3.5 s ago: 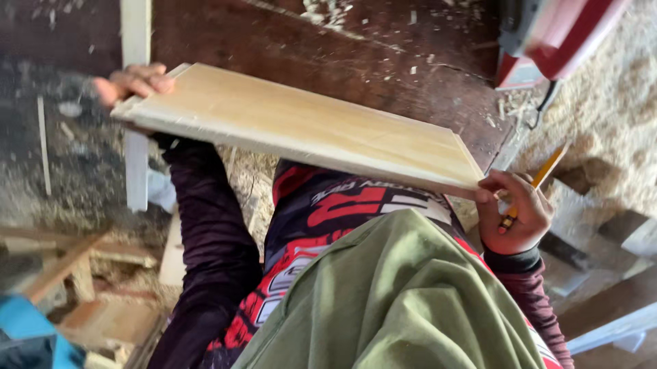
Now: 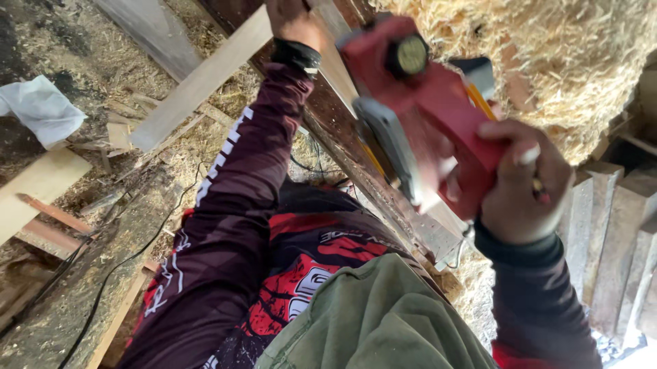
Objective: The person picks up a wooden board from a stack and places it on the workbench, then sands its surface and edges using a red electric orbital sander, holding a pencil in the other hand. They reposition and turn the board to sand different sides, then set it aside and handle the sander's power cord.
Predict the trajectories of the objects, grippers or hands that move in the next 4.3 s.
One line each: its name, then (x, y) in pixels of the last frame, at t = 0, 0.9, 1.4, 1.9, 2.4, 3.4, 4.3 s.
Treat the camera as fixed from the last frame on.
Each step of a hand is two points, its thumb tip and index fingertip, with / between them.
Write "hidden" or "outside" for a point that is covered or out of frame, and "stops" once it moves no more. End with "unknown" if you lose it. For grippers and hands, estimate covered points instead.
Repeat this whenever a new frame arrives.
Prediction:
pale yellow wooden board: (341, 80) (343, 104) (355, 152) (306, 203) outside outside hidden
red electric planer-style sander: (426, 118) (533, 225) (494, 143) hidden hidden hidden (497, 142)
yellow pencil: (485, 108) hidden hidden (395, 162) hidden hidden hidden
black power cord: (313, 168) (465, 287) hidden hidden hidden hidden (259, 220)
left hand: outside outside (372, 164)/(338, 145) (316, 198)/(305, 190) (304, 354)/(306, 345) (311, 346)/(307, 343) (209, 167)/(213, 171)
right hand: (525, 147)/(483, 145) (577, 236)/(559, 226) (553, 139)/(539, 124) (404, 158)/(397, 143) (290, 364)/(280, 359) (318, 303)/(321, 295) (271, 192)/(262, 192)

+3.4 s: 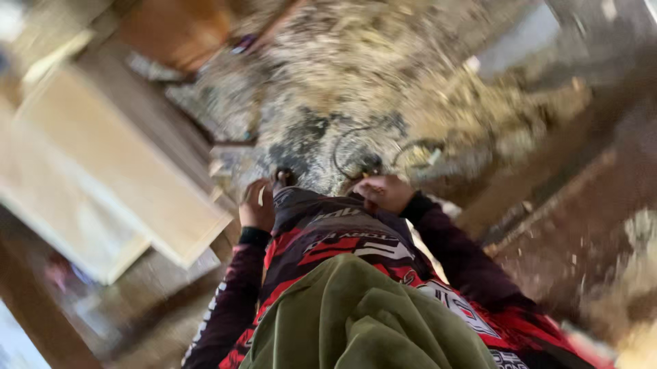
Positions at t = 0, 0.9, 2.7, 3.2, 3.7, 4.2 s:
grey-brown grained wooden board: hidden hidden (474, 96) (521, 56) outside outside
left hand: (270, 184)/(268, 179) (451, 90)/(438, 93) (472, 91)/(464, 89) (500, 89)/(494, 84) outside outside
right hand: (362, 189)/(358, 193) outside unknown

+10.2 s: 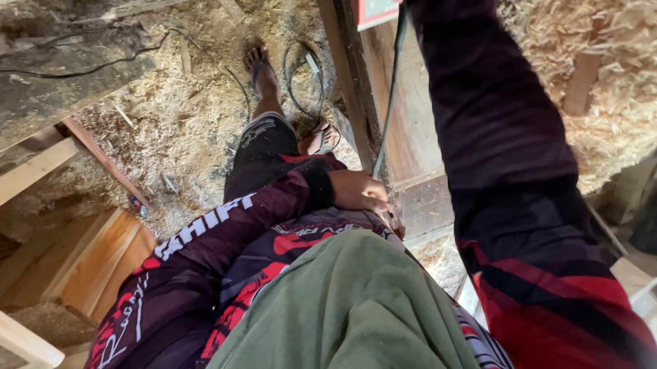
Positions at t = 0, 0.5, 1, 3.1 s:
red electric planer-style sander: (414, 107) (428, 161) (438, 201) (409, 10)
black power cord: (384, 138) (288, 130) (385, 227) (363, 151)
left hand: (382, 208)/(383, 207) (290, 136)/(277, 124) (356, 184)/(365, 164) (306, 119)/(287, 73)

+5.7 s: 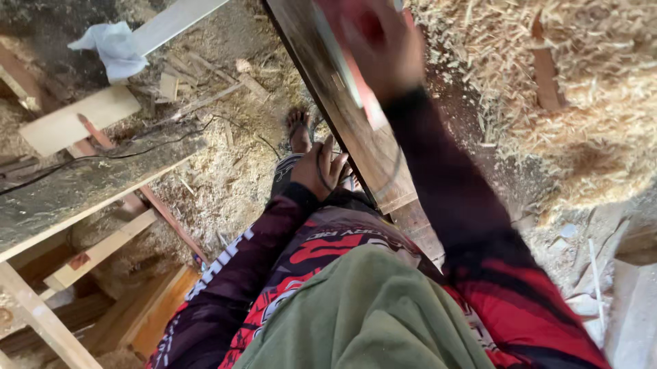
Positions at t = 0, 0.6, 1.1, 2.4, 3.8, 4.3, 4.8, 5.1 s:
red electric planer-style sander: (354, 46) (453, 214) (423, 146) outside (416, 92) outside outside (436, 142)
yellow pencil: hidden (501, 221) (468, 137) hidden (469, 73) (479, 97) (489, 118) (494, 129)
black power cord: (380, 187) (403, 254) (370, 217) (358, 150) (366, 187) (353, 170) (366, 160) (399, 223)
left hand: (344, 161)/(332, 136) (347, 207)/(366, 191) (333, 170)/(324, 136) (339, 128)/(315, 98) (328, 127)/(300, 94) (332, 133)/(306, 96) (328, 154)/(321, 129) (312, 137)/(310, 138)
right hand: (360, 56)/(370, 32) (454, 241)/(462, 232) (420, 164)/(427, 152) outside (412, 105)/(423, 89) outside outside (449, 159)/(466, 149)

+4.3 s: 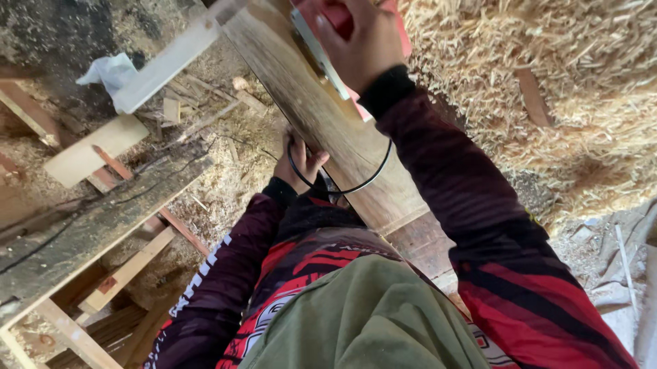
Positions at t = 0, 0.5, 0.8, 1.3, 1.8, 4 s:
grey-brown grained wooden board: (323, 113) (323, 113) (323, 113) (358, 137) hidden (359, 121)
red electric planer-style sander: (334, 36) (329, 37) (424, 169) (498, 319) (465, 326) outside
yellow pencil: (462, 127) (475, 147) (481, 157) (554, 354) outside hidden
black power cord: (349, 191) (362, 179) (394, 250) outside outside (267, 110)
left hand: (325, 156)/(296, 122) (324, 175)/(315, 150) (306, 161)/(304, 161) (318, 118)/(294, 113) unknown
right hand: (322, 23)/(330, 8) (321, 13)/outside (438, 186)/(455, 175) (510, 350)/(524, 349) outside outside

